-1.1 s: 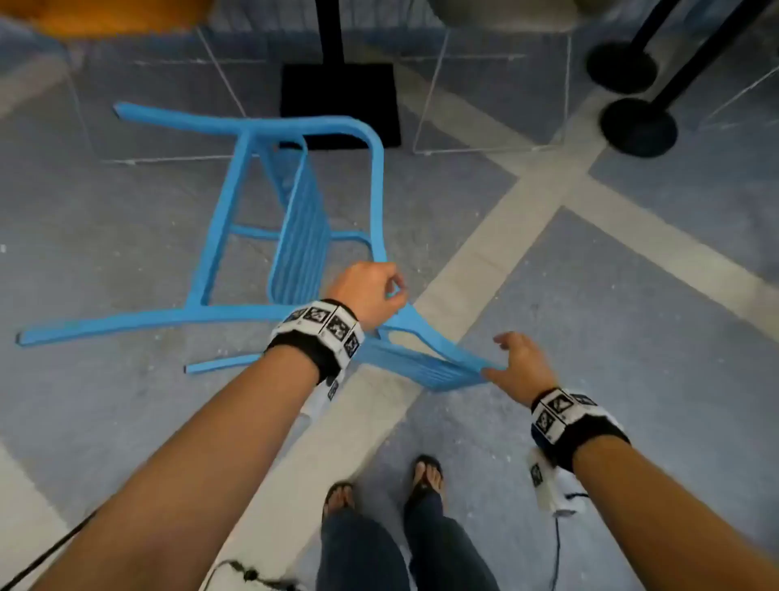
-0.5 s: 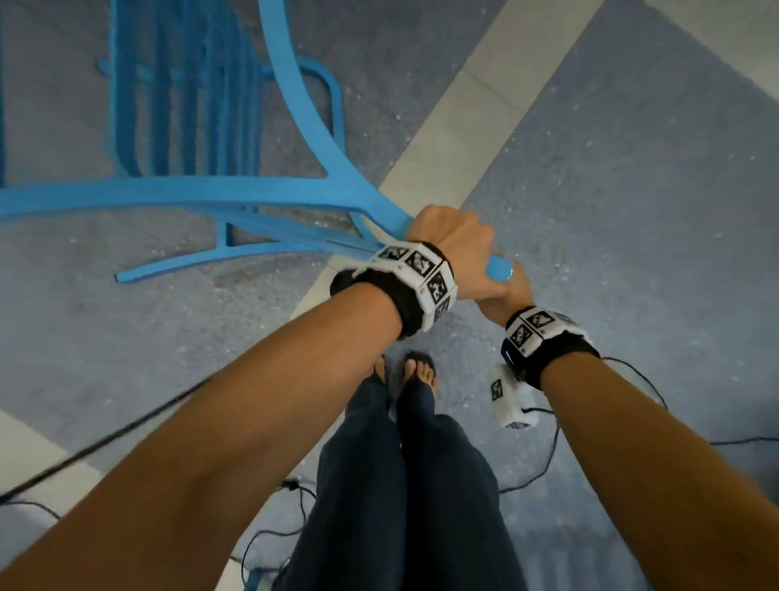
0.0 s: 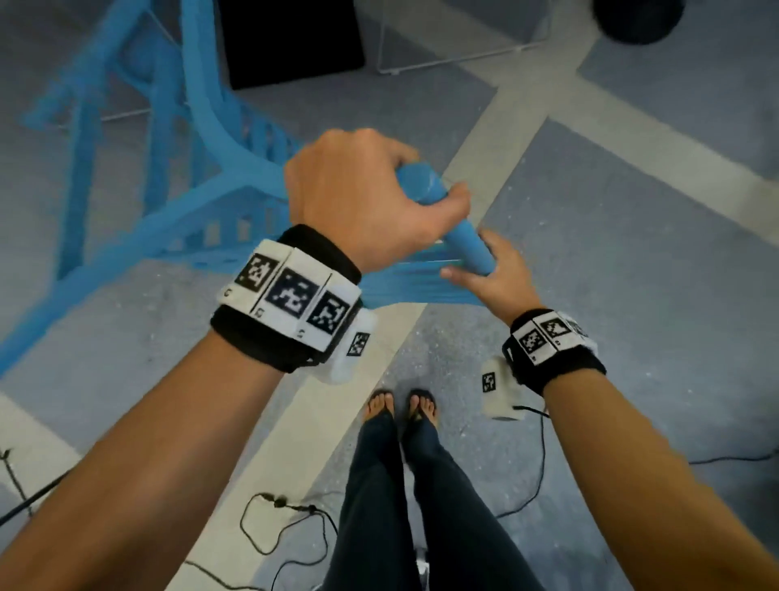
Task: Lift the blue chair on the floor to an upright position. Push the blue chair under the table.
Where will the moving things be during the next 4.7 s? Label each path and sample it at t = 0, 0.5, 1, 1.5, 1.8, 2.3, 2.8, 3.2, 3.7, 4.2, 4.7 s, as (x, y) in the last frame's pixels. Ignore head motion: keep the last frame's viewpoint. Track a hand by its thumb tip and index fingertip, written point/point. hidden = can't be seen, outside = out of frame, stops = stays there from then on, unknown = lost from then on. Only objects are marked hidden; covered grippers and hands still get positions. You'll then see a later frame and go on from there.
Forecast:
blue slatted chair: (225, 201) (163, 311) (196, 389) (202, 394) (211, 372) (160, 150) outside outside outside outside outside
left hand: (471, 179)/(389, 210) outside outside (111, 460)/(130, 470) (112, 445)/(129, 463) (43, 204)/(73, 244) outside/(34, 52) outside/(31, 11) outside outside outside/(38, 1)
right hand: (438, 267)/(459, 261) (400, 336)/(455, 333) (284, 451)/(301, 451) (303, 449)/(365, 428) (346, 381)/(383, 403) (267, 151)/(304, 190) outside/(252, 10) outside outside outside outside

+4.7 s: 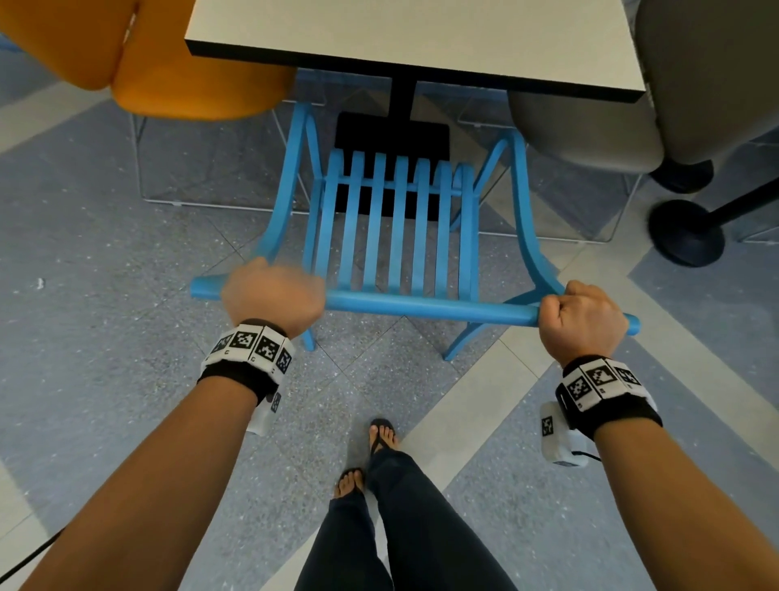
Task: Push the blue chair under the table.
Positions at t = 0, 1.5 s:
right hand: (557, 297)/(559, 322) (556, 280)/(560, 306)

